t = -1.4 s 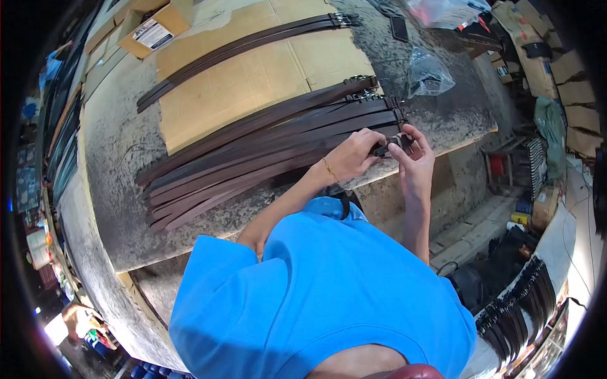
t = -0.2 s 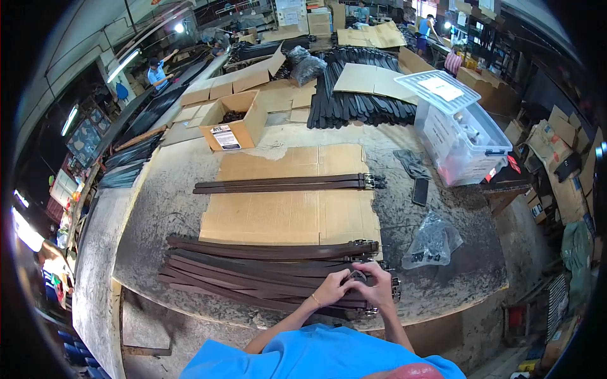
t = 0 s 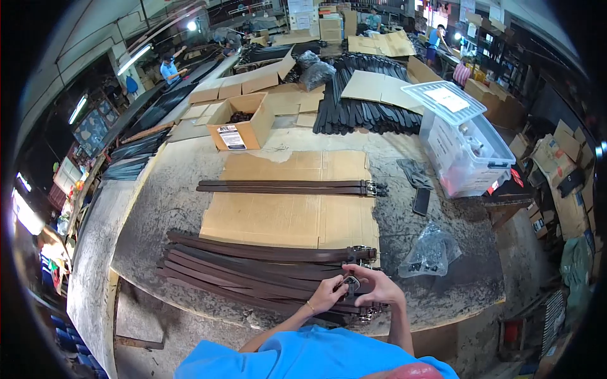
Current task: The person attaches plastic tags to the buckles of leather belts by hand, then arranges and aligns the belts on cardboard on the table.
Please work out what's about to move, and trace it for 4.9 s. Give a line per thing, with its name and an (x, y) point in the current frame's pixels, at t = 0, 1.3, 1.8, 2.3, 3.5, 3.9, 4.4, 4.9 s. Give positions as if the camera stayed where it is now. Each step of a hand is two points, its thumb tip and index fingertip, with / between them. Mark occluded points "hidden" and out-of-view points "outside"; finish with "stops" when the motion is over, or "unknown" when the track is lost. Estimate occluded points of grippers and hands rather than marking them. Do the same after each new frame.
brown leather belt with metal buckle: (345, 283) (316, 319) (293, 307) (301, 303) (339, 296) (326, 301) (333, 300) (333, 296)
black plastic hang tag: (361, 280) (342, 305) (310, 295) (317, 294) (354, 286) (344, 287) (353, 285) (349, 284)
left hand: (348, 286)/(342, 289) (317, 325)/(309, 319) (300, 308)/(293, 306) (304, 307)/(311, 302) (342, 302)/(348, 290) (335, 304)/(336, 298) (344, 302)/(341, 300) (342, 299)/(340, 296)
right hand: (353, 304)/(347, 267) (341, 308)/(349, 299) (307, 297)/(312, 296) (314, 295)/(314, 294) (353, 287)/(351, 289) (340, 290)/(342, 291) stops

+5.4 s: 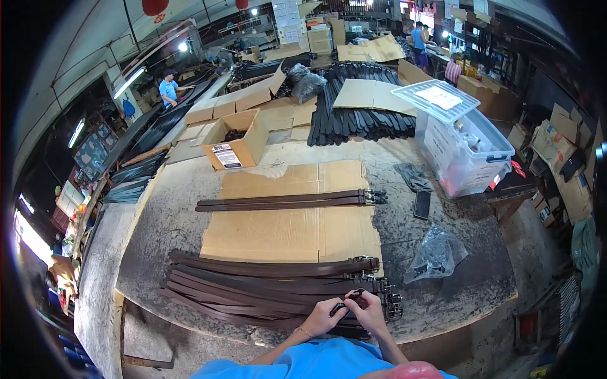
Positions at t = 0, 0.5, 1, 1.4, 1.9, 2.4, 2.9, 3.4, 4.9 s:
black plastic hang tag: (357, 295) (350, 294) (351, 297) (353, 294) (352, 292) (356, 296) (348, 294) (368, 287) (358, 288)
left hand: (347, 310)/(344, 307) (344, 310)/(340, 309) (343, 312)/(339, 310) (342, 310)/(343, 308) (343, 307)/(344, 306) (343, 308)/(342, 304) (337, 304)/(335, 300) (346, 314)/(340, 301) (342, 306)/(336, 306)
right hand: (347, 302)/(347, 298) (342, 303)/(342, 300) (342, 305)/(343, 304) (343, 300)/(345, 300) (342, 300)/(341, 299) (343, 308)/(340, 301) (337, 302)/(336, 294) (356, 290)/(354, 288) (347, 298)/(347, 294)

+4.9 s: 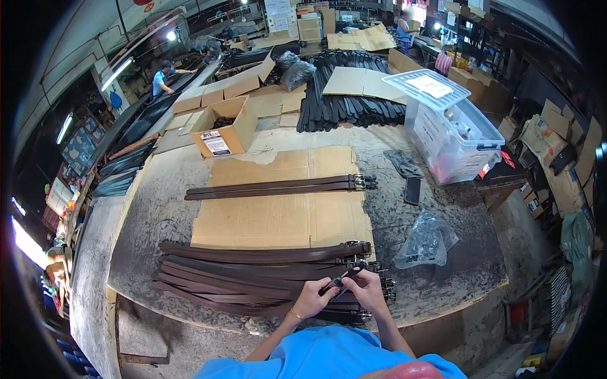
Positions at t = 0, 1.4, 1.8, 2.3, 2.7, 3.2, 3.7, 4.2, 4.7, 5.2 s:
brown leather belt with metal buckle: (328, 287) (289, 296) (259, 290) (229, 250) (245, 222) (267, 181) (273, 183) (274, 183) (279, 184) (279, 184)
black plastic hang tag: (354, 271) (415, 253) (423, 258) (402, 232) (395, 212) (378, 173) (370, 176) stops
left hand: (338, 290)/(331, 290) (276, 304)/(273, 296) (168, 289)/(165, 281) (141, 253)/(139, 249) (165, 223)/(163, 214) (199, 183)/(200, 177) (212, 193)/(217, 188) (212, 193)/(218, 188) (237, 199)/(233, 190) (321, 306)/(333, 291)
right hand: (343, 281)/(342, 278) (395, 259)/(393, 260) (410, 259)/(405, 264) (389, 231)/(386, 233) (387, 210)/(386, 214) (369, 173)/(368, 175) (366, 175)/(367, 172) (363, 175)/(363, 172) (330, 201)/(324, 194) (408, 257)/(411, 254)

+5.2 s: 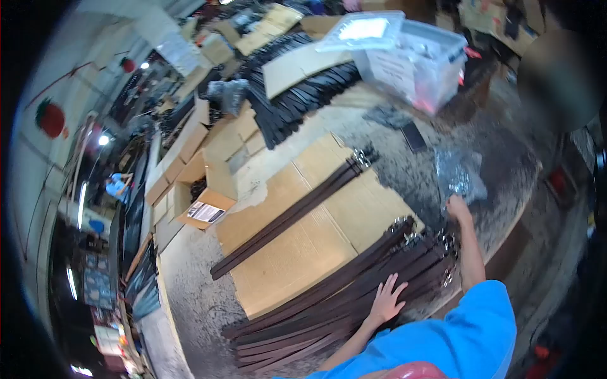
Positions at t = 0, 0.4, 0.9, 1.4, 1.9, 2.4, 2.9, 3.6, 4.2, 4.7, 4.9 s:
brown leather belt with metal buckle: hidden hidden hidden hidden (436, 247) (437, 278) (435, 280) (436, 282) (422, 294) stops
black plastic hang tag: hidden hidden (466, 234) (462, 260) (464, 268) (472, 262) (469, 257) (484, 242) (455, 251) (452, 252) (440, 271)
left hand: (403, 302)/(406, 282) (408, 297)/(405, 283) (432, 280)/(425, 266) (445, 267)/(439, 248) (448, 255)/(445, 246) (445, 279)/(442, 271) (442, 285)/(438, 280) (442, 287)/(439, 282) (429, 299)/(424, 293) (433, 298)/(430, 288) (430, 294)/(422, 281)
right hand: (450, 204)/(450, 198) (448, 203)/(448, 200) (468, 243)/(470, 242) (463, 260)/(467, 256) (462, 262)/(463, 265) (469, 258)/(464, 250) (467, 253)/(470, 252) (479, 230)/(476, 237) (456, 255)/(450, 241) (454, 251)/(451, 249) (441, 274)/(437, 273)

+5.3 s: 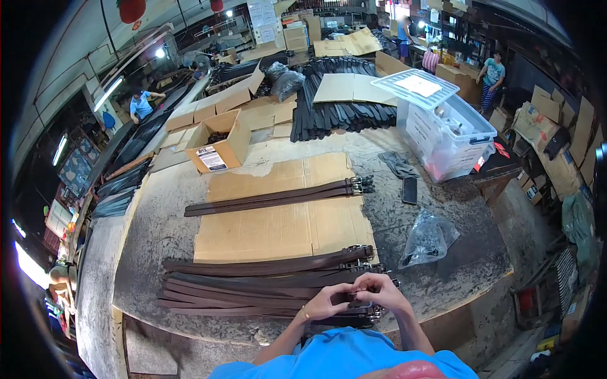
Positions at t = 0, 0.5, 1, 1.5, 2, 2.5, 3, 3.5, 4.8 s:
brown leather belt with metal buckle: (343, 298) (347, 302) (346, 300) (350, 290) (350, 291) (357, 287) (360, 284) stops
black plastic hang tag: (359, 290) (365, 299) (364, 298) (373, 274) (370, 279) (378, 265) (381, 264) (380, 267) (375, 265)
left hand: (352, 307)/(357, 291) (354, 310)/(358, 300) (354, 306)/(358, 297) (355, 292)/(349, 291) (354, 290)/(348, 292) (366, 291)/(354, 292) (364, 288)/(353, 292) (365, 287)/(355, 291) (367, 286)/(367, 279)
right hand: (359, 293)/(357, 287) (359, 309)/(358, 305) (359, 308)/(354, 301) (374, 285)/(375, 261) (355, 299)/(367, 263) (373, 275)/(384, 253) (376, 274)/(377, 264) (374, 277)/(378, 266) (372, 284)/(379, 261)

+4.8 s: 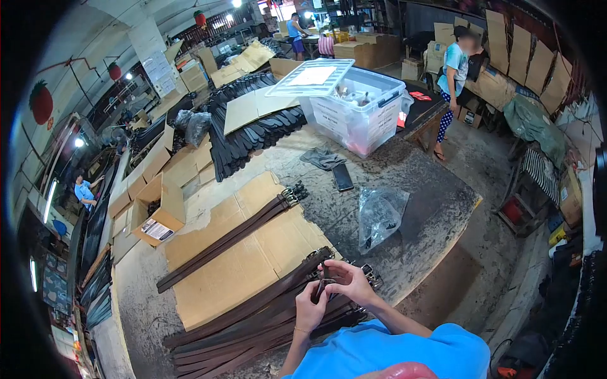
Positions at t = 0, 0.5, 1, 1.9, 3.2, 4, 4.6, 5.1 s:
brown leather belt with metal buckle: (319, 289) (319, 288) (321, 289) (320, 292) (314, 301) (312, 298) stops
right hand: (327, 289)/(325, 264) (325, 301)/(324, 262) (327, 296)/(327, 261) (328, 297)/(327, 265) (331, 289)/(330, 268) (322, 280)/(327, 270) stops

